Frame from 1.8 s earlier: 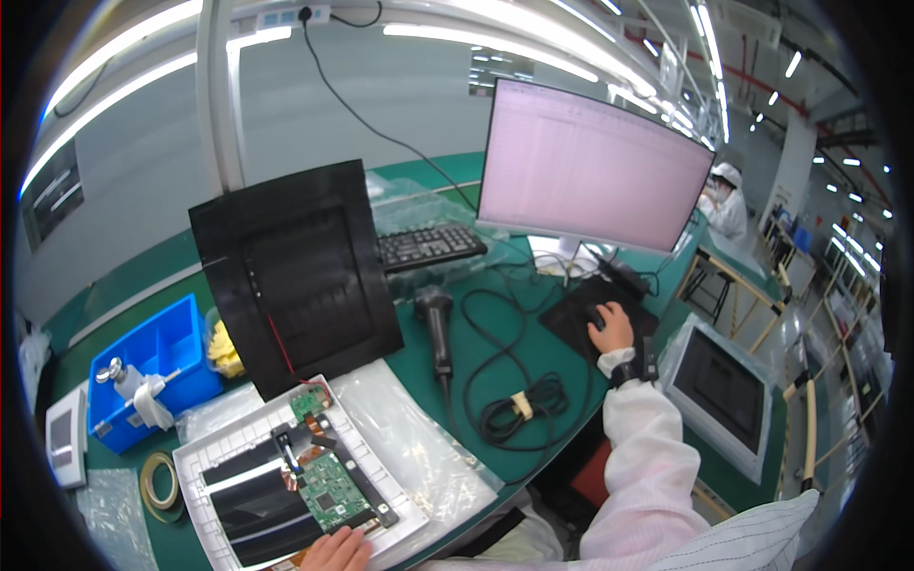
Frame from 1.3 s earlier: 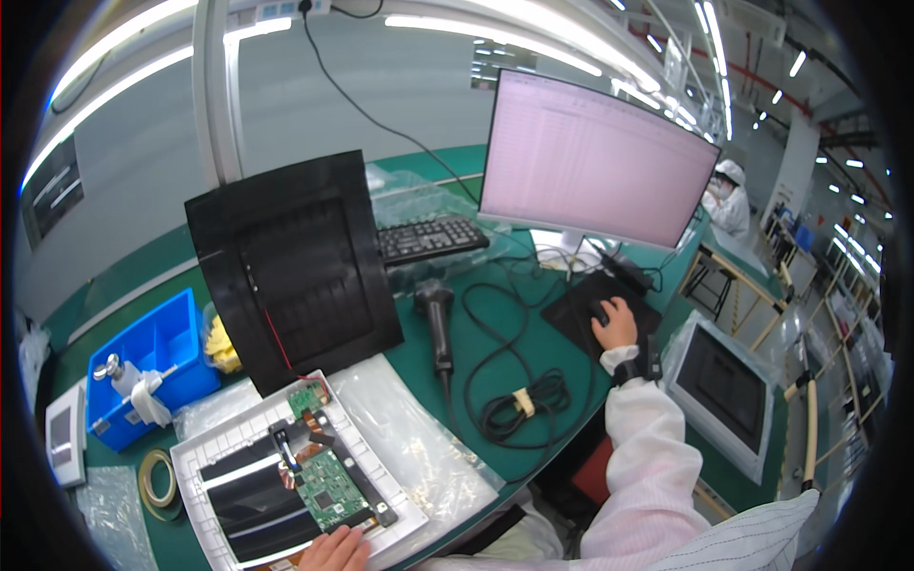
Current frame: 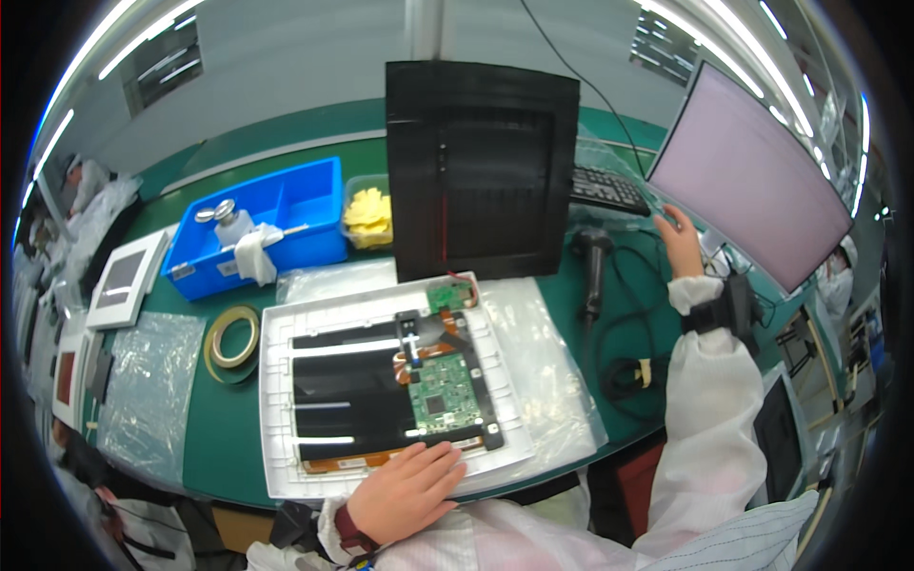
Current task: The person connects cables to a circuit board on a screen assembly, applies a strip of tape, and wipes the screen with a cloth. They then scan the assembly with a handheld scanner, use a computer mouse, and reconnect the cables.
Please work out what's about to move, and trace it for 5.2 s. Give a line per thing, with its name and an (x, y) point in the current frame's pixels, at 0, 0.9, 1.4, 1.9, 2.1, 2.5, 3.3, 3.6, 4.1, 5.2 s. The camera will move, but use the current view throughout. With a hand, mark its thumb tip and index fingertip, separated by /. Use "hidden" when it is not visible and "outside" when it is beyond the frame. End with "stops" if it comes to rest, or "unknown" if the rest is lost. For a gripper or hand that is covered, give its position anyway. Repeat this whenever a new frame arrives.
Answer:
left hand: (452, 505)/(461, 468) (412, 503)/(408, 466) (410, 502)/(407, 466) (288, 455)/(279, 415) (271, 403)/(260, 364) (327, 362)/(324, 337) (399, 349)/(401, 347) (409, 340)/(412, 338) (409, 340)/(411, 341) (345, 275)/(343, 278)
right hand: (657, 219)/(663, 207) (502, 287)/(488, 276) (418, 342)/(439, 337) (430, 347)/(446, 345) (433, 345)/(448, 340) (433, 349)/(447, 344) (425, 339)/(424, 338) (419, 340)/(418, 338) (418, 345)/(419, 345) (420, 339)/(423, 344)

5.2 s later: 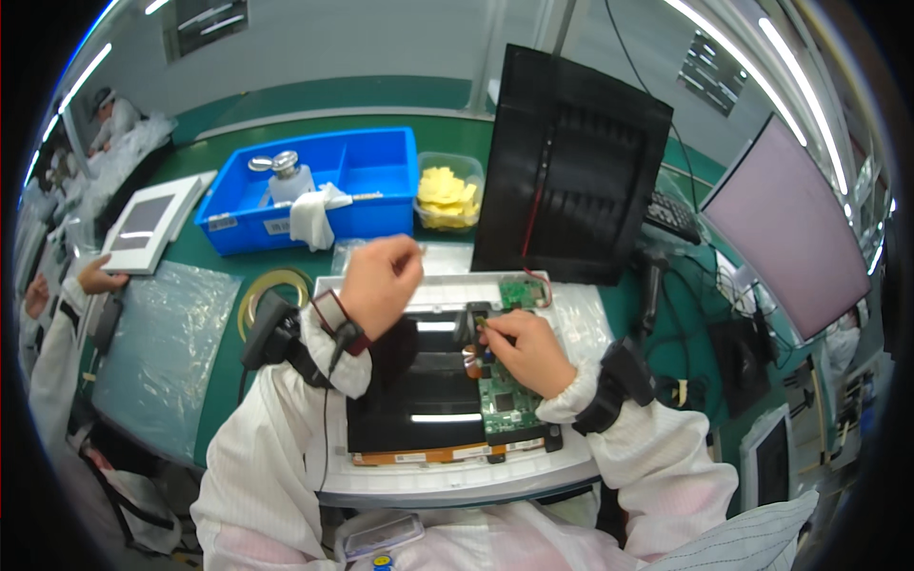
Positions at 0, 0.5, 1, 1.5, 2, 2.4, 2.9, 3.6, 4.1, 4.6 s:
gray tape strip: (464, 328) (467, 321) (471, 313) (477, 316) (486, 324) (489, 328) (489, 326) (500, 326) stops
left hand: (417, 257)/(413, 259) (426, 188)/(426, 190) (476, 303)/(468, 299) (471, 315)/(468, 309) (468, 319)/(468, 314) (455, 322)/(472, 318) (448, 337)/(472, 325) (462, 329)/(481, 317) (464, 330)/(482, 319) (476, 330)/(478, 321)
right hand: (486, 334)/(486, 339) (476, 338)/(471, 337) (478, 333)/(478, 335) (482, 333)/(485, 325) (498, 327)/(498, 323) (498, 329)/(498, 324) (503, 327)/(502, 320) (569, 320)/(569, 313) stops

